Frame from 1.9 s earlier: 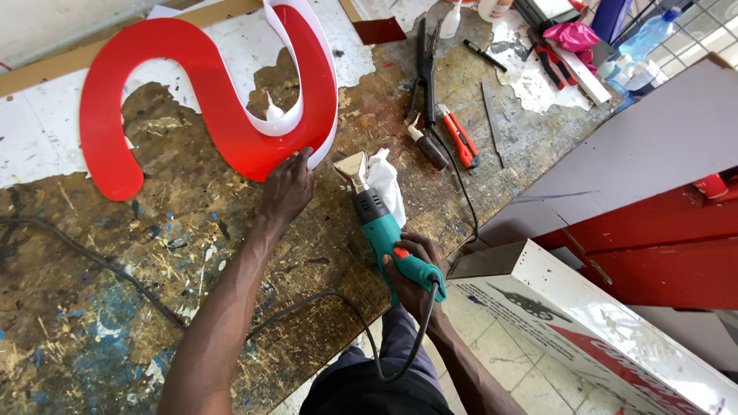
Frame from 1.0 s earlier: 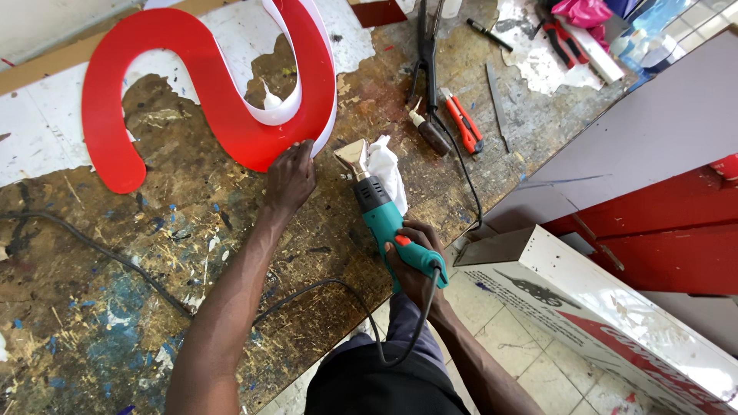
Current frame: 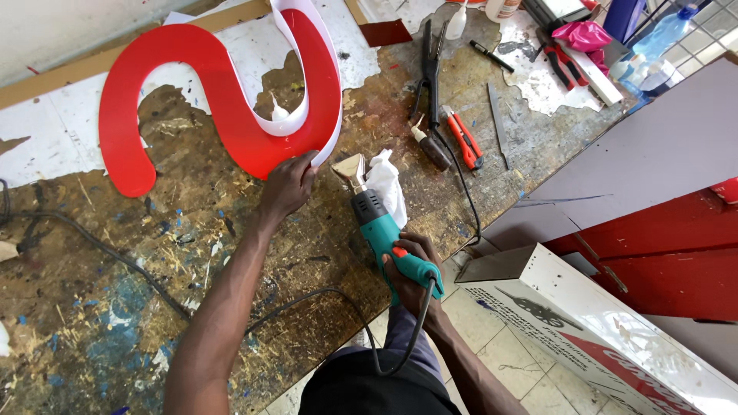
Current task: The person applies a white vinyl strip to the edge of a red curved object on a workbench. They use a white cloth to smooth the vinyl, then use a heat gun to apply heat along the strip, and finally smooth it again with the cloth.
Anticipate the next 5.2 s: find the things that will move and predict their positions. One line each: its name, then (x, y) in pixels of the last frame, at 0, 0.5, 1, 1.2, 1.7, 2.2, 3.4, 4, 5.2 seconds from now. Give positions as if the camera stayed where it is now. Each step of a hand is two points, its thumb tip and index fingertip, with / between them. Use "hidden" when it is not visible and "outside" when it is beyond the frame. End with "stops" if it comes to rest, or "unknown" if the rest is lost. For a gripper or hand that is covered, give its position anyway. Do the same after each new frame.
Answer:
teal heat gun: (383, 234) (380, 236) (383, 233) (383, 233) (381, 232) (383, 235) (366, 244) (330, 246) (197, 249)
red S-shaped letter with white edge strip: (228, 101) (230, 103) (229, 99) (233, 102) (233, 101) (235, 105) (221, 118) stops
left hand: (315, 168)/(319, 151) (313, 170)/(319, 156) (313, 172)/(320, 150) (312, 170)/(321, 149) (306, 167)/(314, 147) (312, 166)/(319, 149) (253, 236)/(259, 231) (254, 260)/(262, 253) (257, 211)/(243, 206)
right hand: (386, 254)/(395, 243) (384, 255)/(393, 243) (386, 254)/(394, 245) (386, 254)/(394, 245) (385, 254)/(393, 243) (385, 256)/(394, 243) (362, 275)/(363, 261) (331, 291)/(322, 291) (415, 188)/(406, 179)

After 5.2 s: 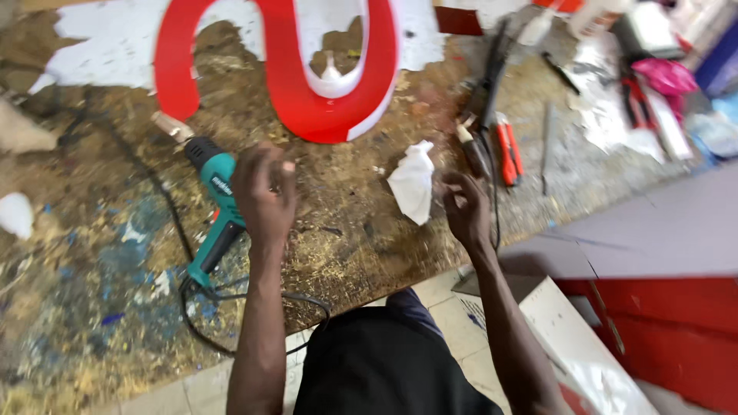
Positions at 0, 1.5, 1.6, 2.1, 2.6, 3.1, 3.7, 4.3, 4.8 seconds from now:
red S-shaped letter with white edge strip: (285, 71) (303, 85) (305, 86) (306, 87) (304, 89) (300, 82) (298, 76) (300, 74) (299, 70)
small white glue bottle: (331, 75) (331, 75) (331, 75) (331, 75) (331, 75) (331, 75) (340, 78) (380, 59) (368, 69)
left hand: (290, 169)/(279, 160) (351, 144)/(351, 138) (354, 140)/(353, 138) (349, 136)/(349, 135) (346, 138)/(351, 136) (347, 137)/(355, 125) (348, 142)/(351, 131) (350, 142)/(352, 134) (355, 149)/(348, 140)
right hand: (449, 192)/(443, 180) (386, 143)/(377, 138) (392, 131)/(385, 123) (357, 122)/(366, 126) (356, 123)/(360, 122) (365, 130)/(366, 122) (343, 89)/(332, 73) (374, 81)/(371, 57) (361, 85)/(366, 78)

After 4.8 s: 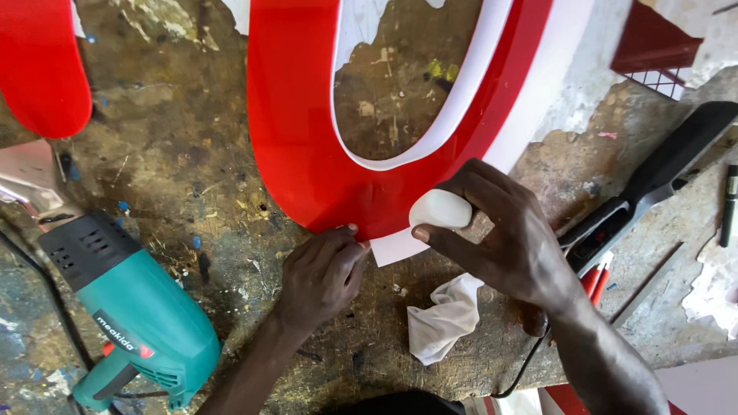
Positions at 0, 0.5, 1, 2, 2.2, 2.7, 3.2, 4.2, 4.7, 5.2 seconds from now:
red S-shaped letter with white edge strip: (295, 121) (301, 126) (300, 129) (298, 131) (298, 133) (299, 128) (303, 78) (308, 148) (293, 142) (293, 128)
small white glue bottle: (441, 212) (407, 211) (404, 210) (403, 208) (403, 208) (491, 201) (529, 214) (503, 214) stops
brown spray bottle with cream nozzle: (534, 319) (534, 319) (534, 319) (534, 319) (534, 319) (534, 319) (543, 316) (562, 309) (465, 272) (411, 206)
left hand: (367, 247)/(361, 248) (368, 245)/(360, 247) (370, 246)/(361, 246) (367, 245)/(357, 248) (367, 245)/(358, 248) (364, 244)/(364, 242) (363, 212)/(368, 217) (373, 247)/(376, 242) (368, 240)/(364, 232) (366, 232)/(367, 223)
right hand: (415, 234)/(429, 205) (383, 225)/(406, 210) (383, 222)/(406, 209) (383, 220)/(407, 209) (381, 221)/(405, 207) (470, 214)/(493, 196) (497, 213)/(530, 191) (562, 313)/(574, 285) (430, 279)/(492, 285) (374, 203)/(453, 228)

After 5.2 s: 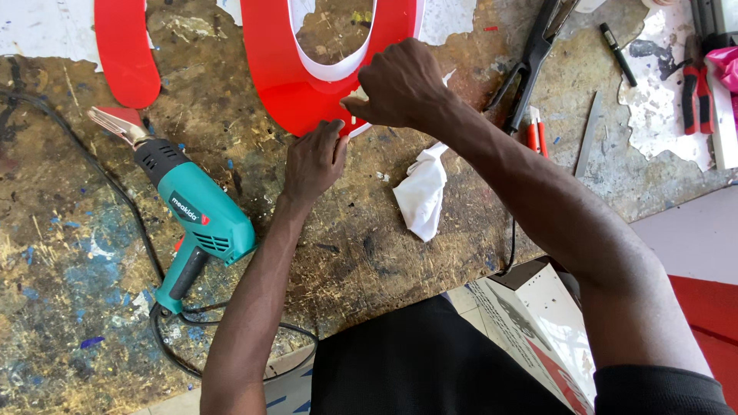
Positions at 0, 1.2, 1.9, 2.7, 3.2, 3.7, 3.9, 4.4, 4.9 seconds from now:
red S-shaped letter with white edge strip: (274, 58) (273, 43) (274, 53) (273, 52) (272, 48) (268, 42) (267, 41) (268, 44) (267, 47)
brown spray bottle with cream nozzle: (364, 95) (487, 153) (487, 153) (487, 153) (487, 153) hidden hidden hidden hidden
left hand: (346, 137)/(341, 122) (347, 134)/(344, 129) (346, 137)/(345, 132) (346, 136)/(347, 129) (345, 137)/(347, 132) stops
right hand: (340, 101)/(394, 95) (360, 125)/(364, 125) (372, 119)/(349, 130) (364, 118)/(341, 106) (375, 113)/(350, 111) (357, 127)/(350, 110) (357, 127)/(349, 112) (359, 130)/(352, 122) (357, 127)/(354, 129)

